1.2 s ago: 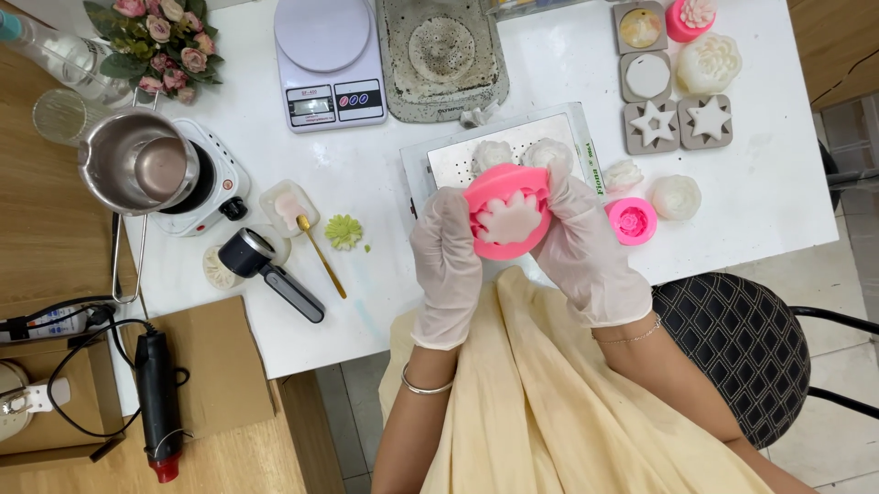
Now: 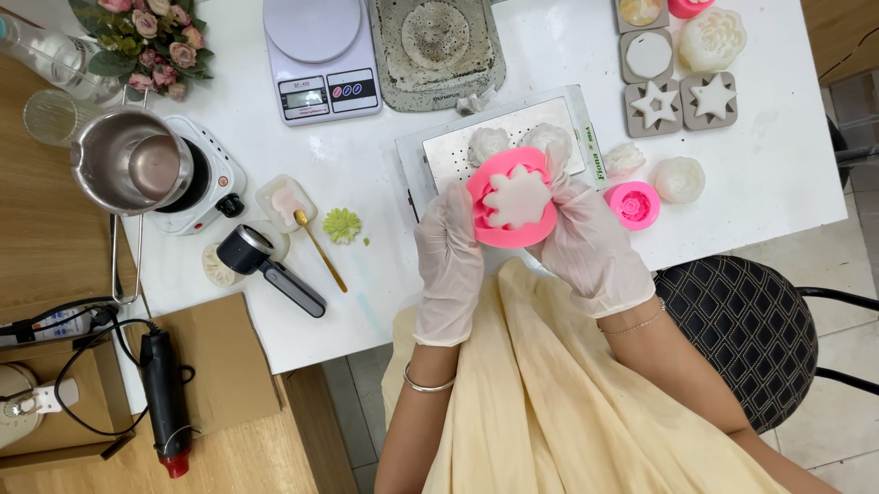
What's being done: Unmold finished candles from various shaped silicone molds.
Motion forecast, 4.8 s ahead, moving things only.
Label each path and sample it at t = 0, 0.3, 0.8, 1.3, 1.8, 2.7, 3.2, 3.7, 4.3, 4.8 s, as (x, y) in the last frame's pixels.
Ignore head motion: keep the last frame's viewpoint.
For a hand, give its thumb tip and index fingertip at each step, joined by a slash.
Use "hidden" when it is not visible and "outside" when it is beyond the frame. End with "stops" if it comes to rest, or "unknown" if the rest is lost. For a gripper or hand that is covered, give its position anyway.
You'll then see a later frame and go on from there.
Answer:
coral pink silicone flower mold: (512, 199) (512, 187) (535, 194) (538, 187) (536, 195) (533, 194) (526, 197) (542, 164) (551, 127) (567, 125)
white pointed-petal flower candle: (516, 196) (515, 182) (538, 187) (540, 182) (539, 192) (535, 196) (530, 194) (540, 172) (535, 161) (546, 147)
left hand: (459, 194)/(480, 205) (458, 177)/(463, 170) (490, 196)/(486, 181) (483, 201)/(492, 180) (485, 211)/(488, 181) (556, 237)/(500, 172) (540, 240)/(496, 171) (546, 204)/(511, 136) (581, 182)/(554, 116) (562, 163)/(550, 116)
right hand: (547, 171)/(519, 163) (556, 157)/(520, 153) (568, 154)/(539, 153) (579, 134)/(544, 138) (571, 142)/(544, 143) (568, 144)/(540, 144) (552, 169)/(526, 160) (581, 127)/(574, 138) (525, 147)/(564, 130) (553, 138)/(580, 124)

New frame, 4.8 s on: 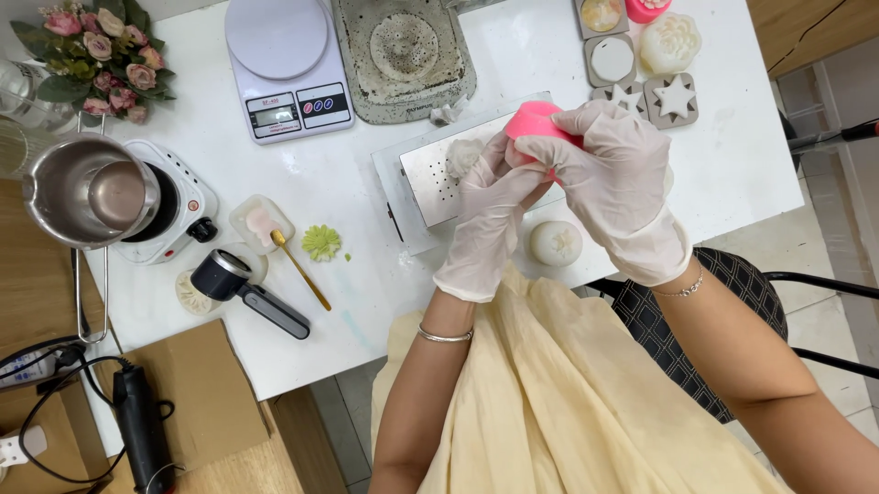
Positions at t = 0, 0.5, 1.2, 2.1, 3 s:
coral pink silicone flower mold: (540, 132) (543, 138) (583, 129) (662, 238) (658, 230)
white pointed-petal flower candle: (521, 155) (521, 156) (521, 181) (461, 209) (414, 202)
left hand: (537, 169)/(523, 122) (529, 169)/(521, 130) (516, 175)/(531, 136) (374, 187)/(453, 150) (439, 209)/(404, 167)
right hand: (527, 146)/(553, 131) (528, 140)/(550, 132) (580, 98)/(586, 99) (689, 235)/(681, 236) (696, 225)/(700, 224)

